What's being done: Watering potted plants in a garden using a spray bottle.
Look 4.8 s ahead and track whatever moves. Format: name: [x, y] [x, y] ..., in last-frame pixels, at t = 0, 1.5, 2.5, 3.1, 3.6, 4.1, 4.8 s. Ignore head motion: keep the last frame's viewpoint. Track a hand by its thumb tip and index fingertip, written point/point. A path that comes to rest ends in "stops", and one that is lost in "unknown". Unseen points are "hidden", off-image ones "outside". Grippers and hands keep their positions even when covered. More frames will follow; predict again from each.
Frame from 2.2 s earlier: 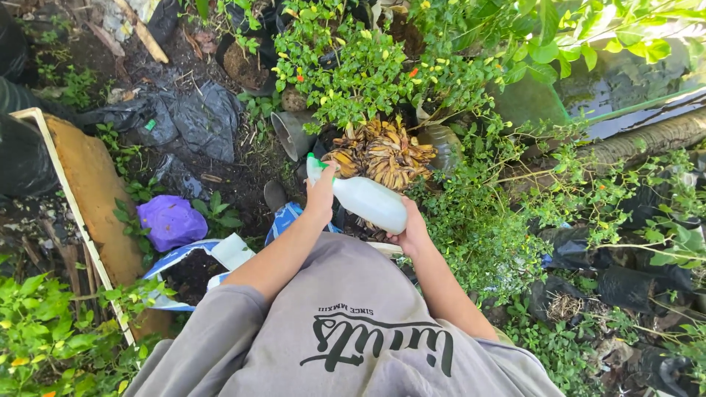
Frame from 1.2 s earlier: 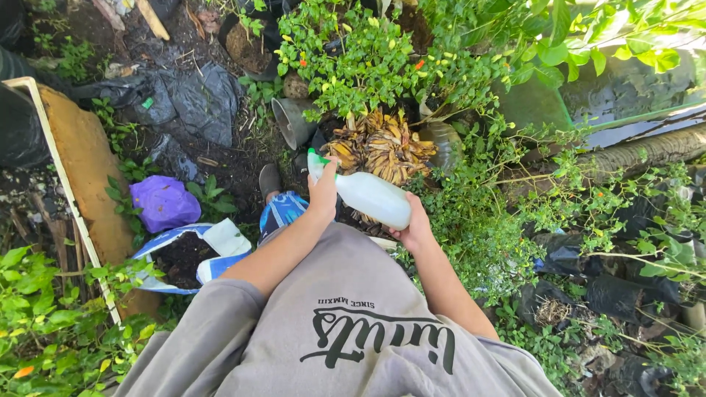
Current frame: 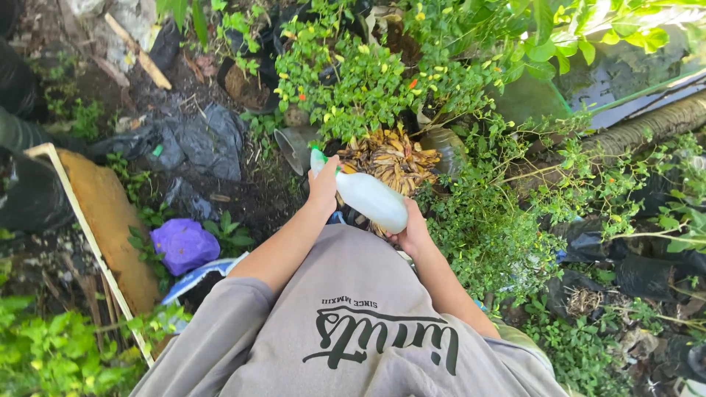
white spray bottle with green nozzle: [366, 196] [384, 189] [393, 219] [383, 210] [397, 203] [399, 205] [369, 191]
left hand: [336, 158]/[337, 162] [370, 143]/[370, 146] [369, 180]/[368, 181] [360, 170]/[360, 173] [379, 158]/[379, 161] [382, 162]/[382, 161] [340, 149]/[342, 155]
right hand: [407, 199]/[387, 201] [423, 204]/[402, 203] [434, 224]/[416, 226] [423, 216]/[403, 218] [435, 215]/[413, 214] [436, 214]/[415, 213] [409, 197]/[388, 200]

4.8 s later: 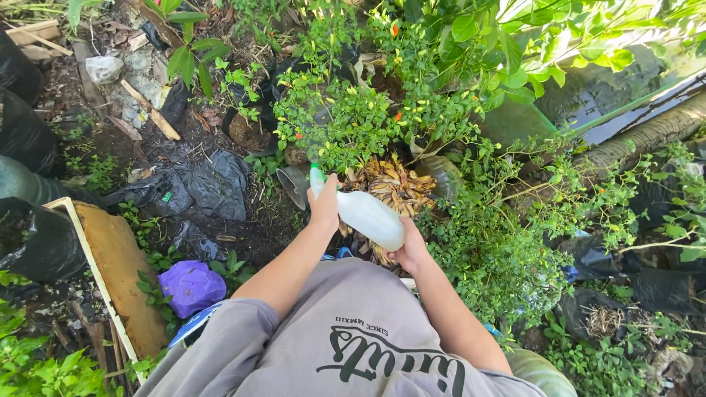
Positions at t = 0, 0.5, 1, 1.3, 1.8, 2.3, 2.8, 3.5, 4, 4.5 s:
white spray bottle with green nozzle: [364, 214] [363, 214] [377, 216] [386, 219] [399, 221] [411, 210] [418, 217] [428, 230] [426, 233] [422, 226]
left hand: [334, 176]/[336, 182] [338, 174]/[339, 178] [358, 171]/[358, 174] [373, 174]/[373, 174] [391, 173]/[390, 174] [405, 156]/[404, 158] [420, 166]/[417, 170] [435, 180]/[429, 184] [435, 181]/[428, 189] [423, 176]/[421, 185]
right hand: [403, 217]/[384, 221] [400, 219]/[379, 223] [413, 224]/[392, 226] [420, 230]/[397, 232] [432, 235]/[410, 234] [443, 227]/[418, 224] [445, 238]/[422, 234] [452, 252]/[432, 247] [452, 254]/[431, 249] [448, 245]/[426, 241]

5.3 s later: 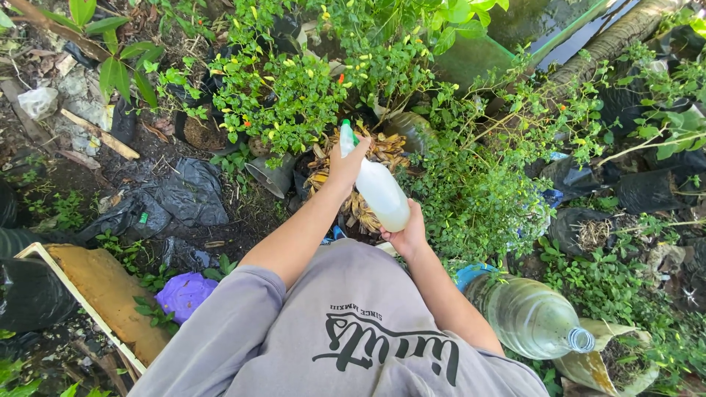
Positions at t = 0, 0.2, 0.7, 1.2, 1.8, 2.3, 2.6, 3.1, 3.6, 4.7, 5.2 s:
white spray bottle with green nozzle: [377, 189] [380, 190] [389, 188] [383, 188] [376, 182] [369, 177] [367, 177] [363, 187] [361, 192] [311, 191] [288, 185]
left hand: [368, 140]/[364, 143] [371, 140]/[368, 145] [381, 139]/[378, 143] [368, 137]/[369, 142] [356, 134]/[356, 137] [346, 126]/[347, 135] [342, 128]/[345, 129] [336, 143]/[338, 145] [335, 151]/[337, 154] [269, 160]/[273, 165] [247, 157]/[251, 159]
right hand: [409, 200]/[386, 202] [410, 202]/[387, 203] [417, 202]/[397, 201] [416, 199]/[393, 200] [410, 188]/[386, 190] [404, 182]/[380, 187] [401, 182]/[377, 187] [400, 191]/[377, 196] [398, 195]/[378, 202] [350, 183]/[334, 192] [325, 177]/[311, 187]

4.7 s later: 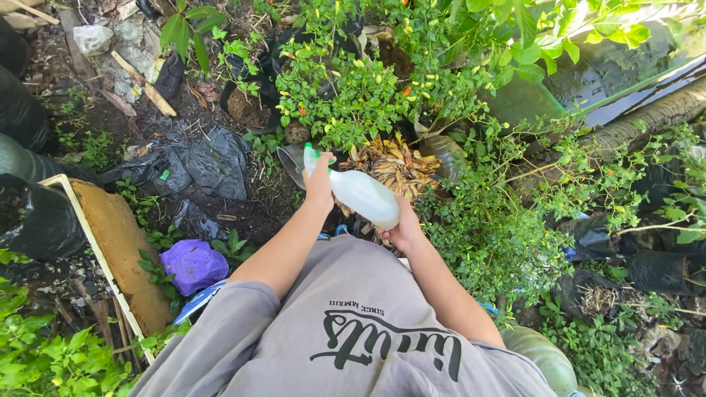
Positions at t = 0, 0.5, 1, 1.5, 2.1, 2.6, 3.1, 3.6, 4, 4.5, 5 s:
white spray bottle with green nozzle: [359, 194] [337, 182] [352, 197] [420, 206] [463, 220] [470, 223] [467, 222] [459, 229] [462, 236] [473, 241] [470, 239]
left hand: [328, 154]/[330, 160] [306, 146]/[308, 149] [332, 157]/[333, 160] [430, 161]/[423, 163] [482, 173]/[472, 178] [490, 176]/[483, 179] [487, 176]/[481, 177] [477, 183]/[470, 184] [481, 194]/[473, 194] [497, 201]/[490, 201] [490, 198]/[481, 201]
right hand: [398, 195]/[379, 200] [375, 183]/[357, 189] [385, 203]/[366, 205] [442, 226]/[422, 221] [478, 241]/[454, 234] [485, 245]/[461, 235] [481, 244]/[459, 235] [476, 252]/[453, 243] [477, 260]/[453, 251] [486, 267]/[465, 256] [487, 266]/[465, 256]

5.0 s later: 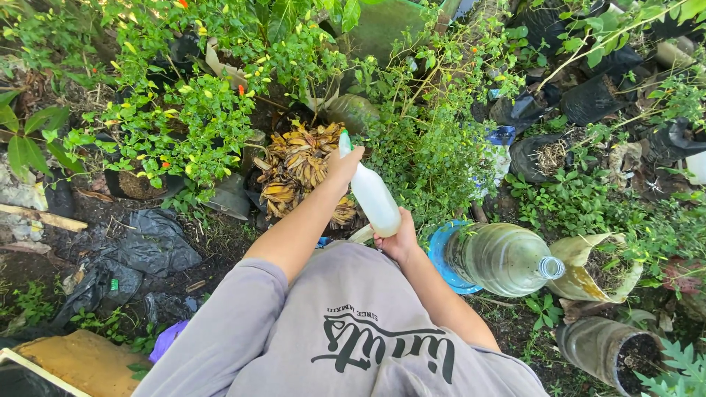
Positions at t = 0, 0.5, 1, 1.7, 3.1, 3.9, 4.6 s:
white spray bottle with green nozzle: [371, 194] [357, 194] [344, 184] [315, 184] [268, 213] [268, 217] [301, 206]
left hand: [361, 149]/[359, 154] [343, 147]/[341, 153] [327, 136]/[328, 144] [281, 143]/[286, 148] [212, 199]/[220, 201] [219, 201]/[221, 200] [262, 177]/[263, 178]
right hand: [400, 207]/[377, 210] [388, 203]/[365, 209] [375, 190]/[352, 196] [352, 182]/[331, 191] [301, 194]/[289, 208] [301, 198]/[289, 212] [335, 198]/[319, 210]

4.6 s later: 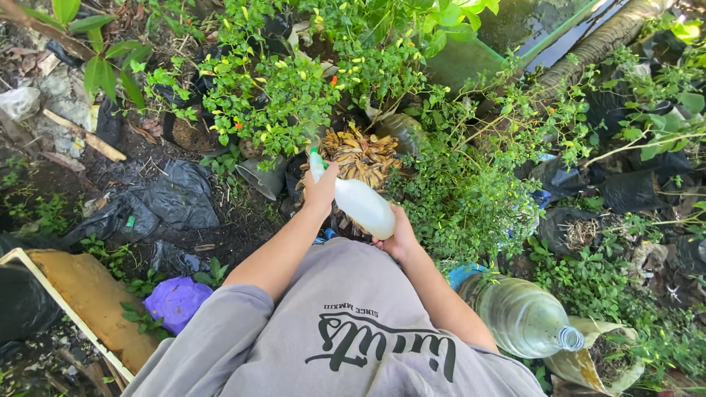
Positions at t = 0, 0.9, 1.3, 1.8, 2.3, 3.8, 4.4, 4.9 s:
white spray bottle with green nozzle: [360, 203] [379, 194] [379, 195] [380, 183] [378, 189] [382, 194] [408, 201] [420, 205]
left hand: [335, 165]/[334, 166] [364, 149]/[365, 149] [363, 150]/[364, 151] [365, 148]/[366, 144] [373, 153]/[374, 150] [368, 144]/[367, 151] [409, 155]/[403, 157] [430, 163]/[423, 163]
right hand: [392, 205]/[373, 211] [411, 201]/[388, 204] [410, 203]/[387, 204] [433, 179]/[423, 165] [404, 181]/[388, 170] [415, 202]/[391, 202] [436, 216]/[413, 212] [444, 225]/[422, 219]

